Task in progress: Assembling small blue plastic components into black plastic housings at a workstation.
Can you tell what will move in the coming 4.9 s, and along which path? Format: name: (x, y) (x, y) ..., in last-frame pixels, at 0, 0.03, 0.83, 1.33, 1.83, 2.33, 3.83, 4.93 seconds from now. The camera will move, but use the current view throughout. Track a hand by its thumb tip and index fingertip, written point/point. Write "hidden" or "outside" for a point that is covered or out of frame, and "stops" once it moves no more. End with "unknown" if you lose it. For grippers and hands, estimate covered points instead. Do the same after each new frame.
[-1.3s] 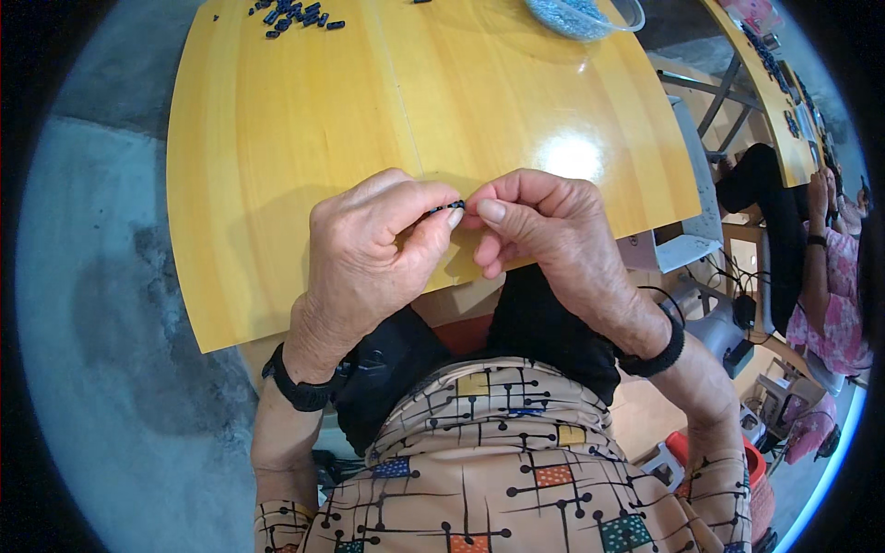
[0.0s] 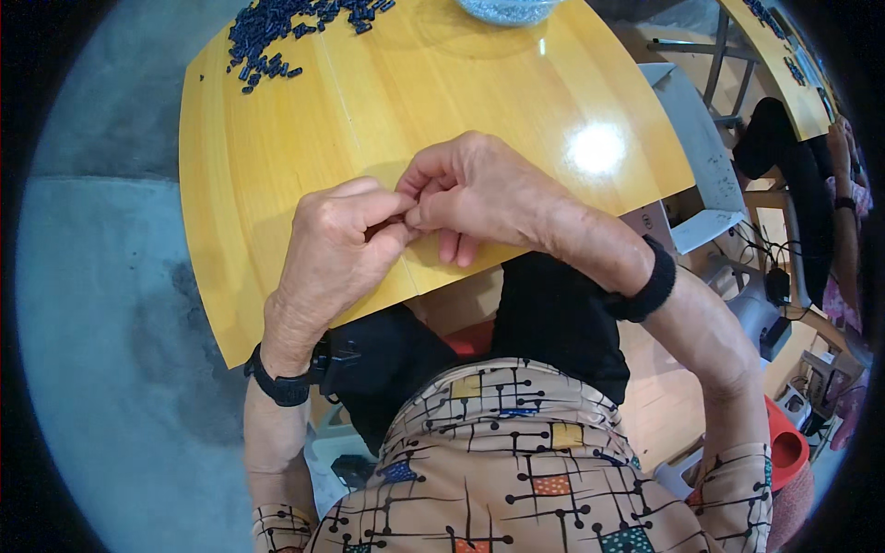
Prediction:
left hand: (406, 227)/(404, 213) (405, 229)/(404, 213) (409, 229)/(414, 215) (424, 237)/(417, 225) (414, 247)/(419, 240) (410, 224)/(405, 221) (274, 83)/(279, 69) (294, 91)/(295, 86)
right hand: (419, 217)/(410, 214) (418, 218)/(410, 213) (412, 223)/(418, 214) (415, 236)/(422, 227) (426, 250)/(425, 226) (416, 229)/(397, 168) (733, 158)/(723, 141) (522, 182)/(505, 140)

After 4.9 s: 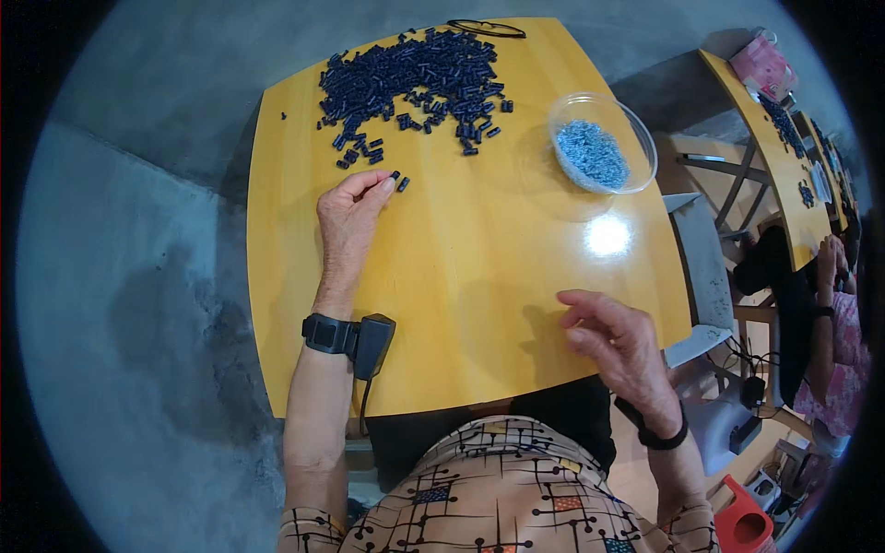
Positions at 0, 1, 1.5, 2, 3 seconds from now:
black plastic housing: (394, 176) (422, 185) (438, 191) (438, 191) (504, 216)
black plastic housing: (470, 152) (470, 152) (465, 132) (495, 165) (560, 248)
left hand: (388, 184)/(388, 177) (390, 185)/(398, 171) (422, 192)/(431, 184) (425, 193)/(433, 183) (504, 225)/(507, 207)
right hand: (574, 335)/(569, 300) (499, 198)/(492, 175) (467, 137)/(470, 129) (468, 164)/(470, 167) (625, 172)/(617, 166)

